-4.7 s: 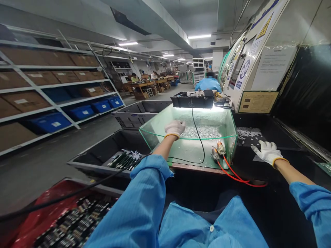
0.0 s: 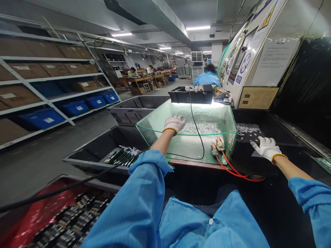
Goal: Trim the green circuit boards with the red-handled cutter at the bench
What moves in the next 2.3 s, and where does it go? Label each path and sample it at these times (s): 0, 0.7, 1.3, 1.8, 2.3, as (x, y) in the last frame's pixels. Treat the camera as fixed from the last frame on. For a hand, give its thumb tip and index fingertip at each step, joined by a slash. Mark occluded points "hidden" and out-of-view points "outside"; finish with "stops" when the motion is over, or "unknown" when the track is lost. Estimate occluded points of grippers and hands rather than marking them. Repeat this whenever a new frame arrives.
right hand: (251, 141)/(259, 137) (252, 141)/(260, 137) (252, 141)/(260, 137) (214, 169)/(216, 160) (193, 153)/(196, 145)

